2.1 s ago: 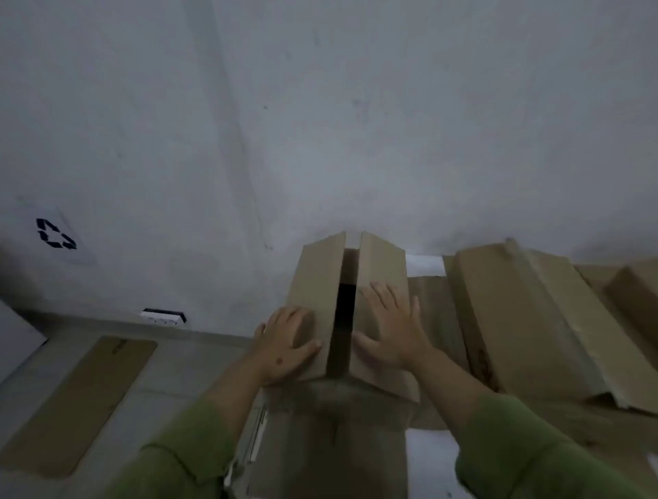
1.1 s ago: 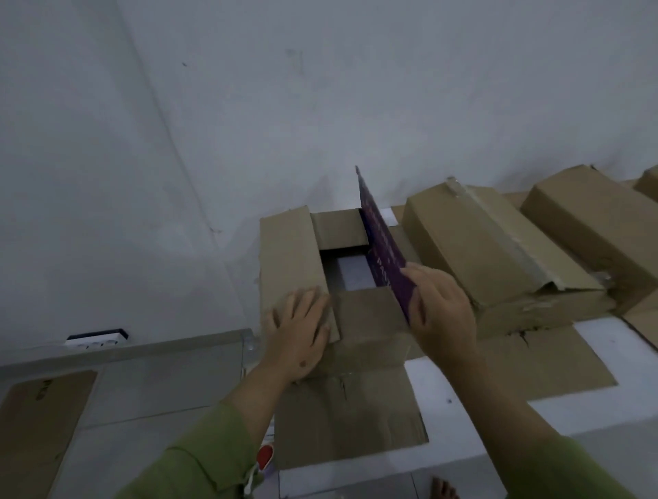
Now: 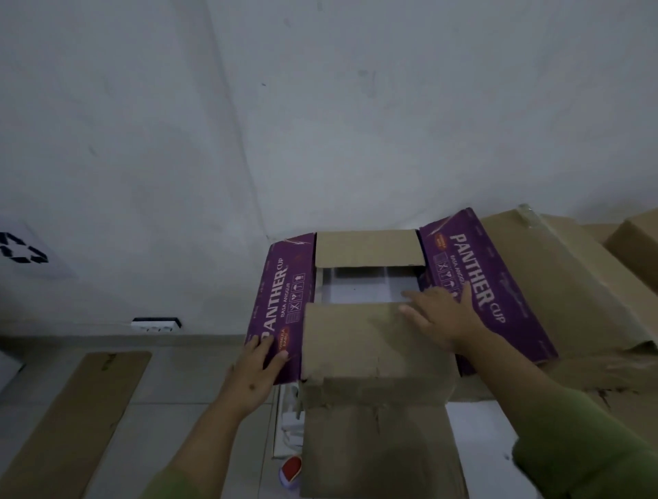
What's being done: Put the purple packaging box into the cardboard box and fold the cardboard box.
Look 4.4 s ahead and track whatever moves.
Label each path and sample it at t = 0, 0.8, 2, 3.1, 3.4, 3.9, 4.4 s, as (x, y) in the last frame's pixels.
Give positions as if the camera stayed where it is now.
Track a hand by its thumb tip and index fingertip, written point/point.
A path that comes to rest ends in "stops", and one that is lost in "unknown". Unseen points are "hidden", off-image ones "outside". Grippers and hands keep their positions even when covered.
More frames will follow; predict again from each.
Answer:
cardboard box with purple printed inside: (370, 314) (371, 313) (373, 313) (396, 358) (400, 361) (396, 356) (349, 297)
left hand: (287, 348)/(271, 327) (330, 321)/(298, 286) (262, 338)/(266, 347) (355, 303)/(408, 316) (427, 341)/(430, 325) (402, 372)/(407, 347) (243, 335)/(272, 351)
right hand: (401, 302)/(402, 290) (371, 306)/(377, 275) (453, 257)/(476, 264) (421, 282)/(425, 304) (375, 320)/(400, 295) (428, 277)/(439, 281) (425, 232)/(434, 247)

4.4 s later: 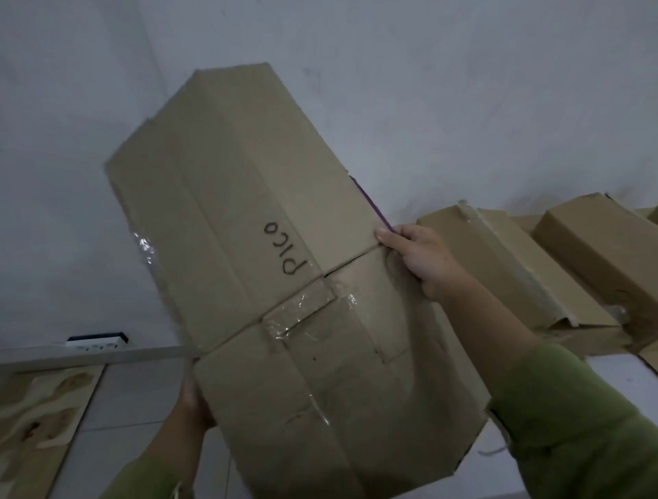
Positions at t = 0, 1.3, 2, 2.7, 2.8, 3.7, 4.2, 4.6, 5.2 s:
cardboard box with purple printed inside: (303, 298) (339, 319) (340, 322) (346, 339) (348, 337) (350, 347) (344, 369) (365, 385) outside
left hand: (193, 347)/(226, 360) (328, 305)/(319, 285) (323, 264)/(314, 248) (337, 335)/(321, 339) (338, 330)/(321, 330) (282, 343)/(259, 330) (258, 342)/(263, 343) (271, 355)/(274, 354) outside
right hand: (373, 230)/(382, 244) (337, 299)/(342, 279) (330, 260)/(334, 247) (354, 331)/(359, 317) (352, 325)/(359, 310) (397, 332)/(418, 318) (416, 328)/(419, 333) (455, 334)/(451, 338) outside

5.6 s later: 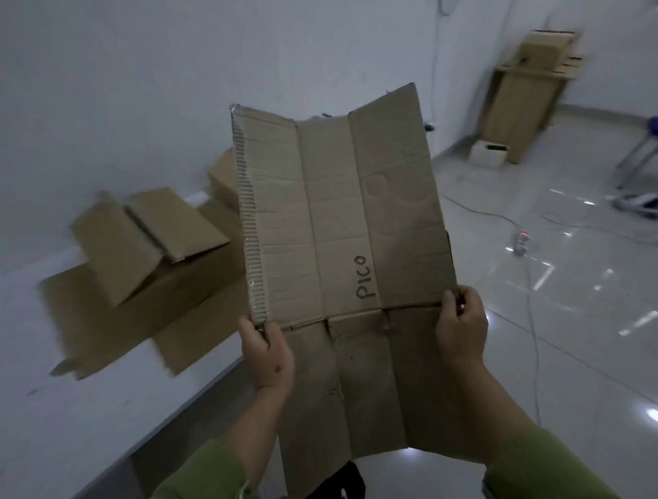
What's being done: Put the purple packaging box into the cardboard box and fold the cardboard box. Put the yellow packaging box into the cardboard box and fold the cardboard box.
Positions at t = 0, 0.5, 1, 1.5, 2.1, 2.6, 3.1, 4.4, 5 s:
cardboard box with purple printed inside: (355, 309) (457, 259) (482, 213) (453, 194) (410, 224) (393, 260) (392, 265) (390, 272) (390, 272)
left hand: (266, 318)/(268, 322) (411, 204)/(412, 206) (456, 159)/(457, 162) (443, 147)/(443, 148) (409, 180)/(406, 186) (389, 235)/(390, 236) (392, 240)/(381, 236) (411, 157)/(401, 157) (416, 102)/(403, 96)
right hand: (448, 291)/(442, 291) (550, 217)/(545, 220) (558, 163)/(552, 168) (508, 136)/(505, 141) (443, 176)/(441, 180) (417, 218)/(416, 221) (407, 229)/(406, 220) (414, 159)/(404, 155) (415, 104)/(403, 89)

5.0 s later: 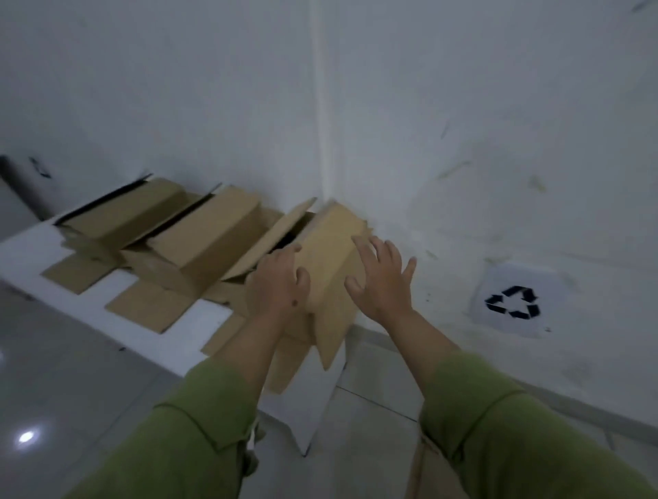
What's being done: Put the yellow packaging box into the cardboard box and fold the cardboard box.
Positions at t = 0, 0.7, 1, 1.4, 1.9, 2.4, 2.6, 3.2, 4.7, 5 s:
cardboard box with yellow printed inside: (123, 221) (123, 221) (123, 221) (122, 216) (115, 219) (99, 215) (93, 212) (122, 223) (139, 233) (144, 237)
left hand: (298, 265)/(297, 241) (43, 246)/(38, 233) (41, 229)/(35, 221) (68, 212)/(66, 207) (49, 217)/(72, 214) (41, 207)/(63, 198) (31, 198)/(34, 182) (51, 226)/(58, 218) (97, 200)/(101, 187) (100, 196)/(103, 189)
right hand: (348, 274)/(355, 234) (94, 241)/(100, 213) (76, 225)/(92, 207) (94, 222)/(118, 208) (80, 218)/(112, 208) (64, 206)/(87, 195) (84, 209)/(99, 196) (100, 218)/(116, 205) (145, 187)/(160, 171) (153, 188)/(171, 187)

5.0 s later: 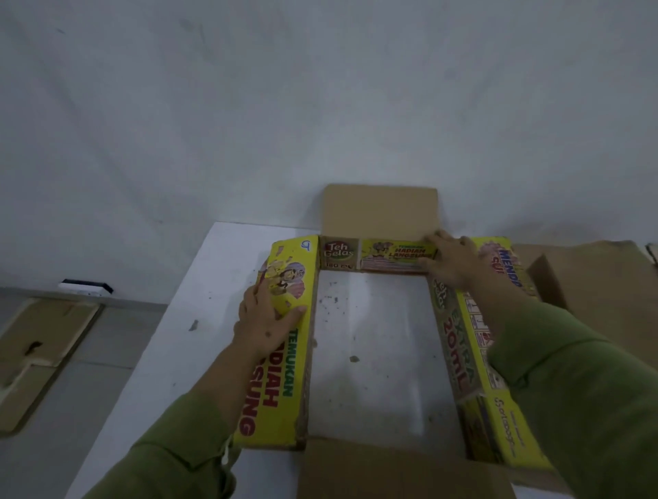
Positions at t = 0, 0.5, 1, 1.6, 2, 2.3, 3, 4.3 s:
cardboard box with yellow printed inside: (380, 350) (380, 357) (404, 366) (418, 384) (421, 373) (406, 363) (349, 306) (370, 353)
left hand: (306, 305)/(266, 274) (273, 333)/(261, 330) (318, 328)/(299, 293) (351, 307)/(383, 302) (410, 313)/(467, 319) (349, 323)/(382, 326) (234, 298)/(268, 310) (352, 295)/(342, 270)
right hand: (412, 260)/(420, 244) (488, 266)/(500, 285) (435, 296)/(442, 269) (428, 290)/(437, 257) (433, 299)/(457, 278) (435, 278)/(446, 263) (467, 241)/(464, 245) (371, 292)/(381, 271)

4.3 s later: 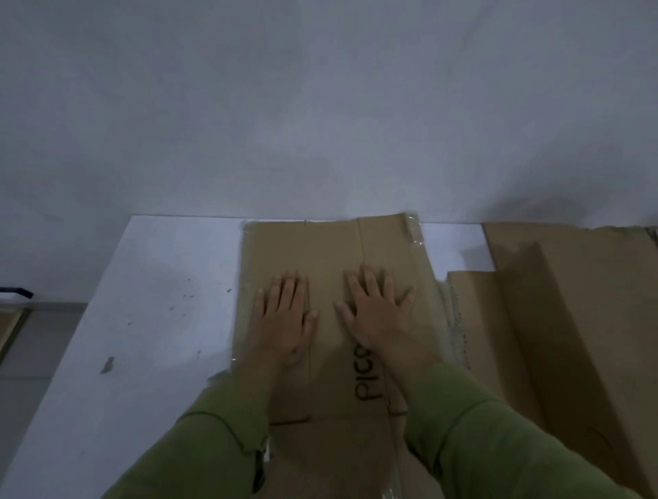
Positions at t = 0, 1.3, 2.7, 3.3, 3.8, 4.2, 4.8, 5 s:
cardboard box with yellow printed inside: (339, 376) (349, 416) (346, 495) outside outside hidden hidden hidden
left hand: (313, 307)/(300, 271) (329, 404)/(313, 358) (212, 468)/(212, 451) outside outside outside outside outside
right hand: (338, 299)/(349, 269) (364, 400)/(367, 366) (458, 439)/(468, 419) outside outside unknown

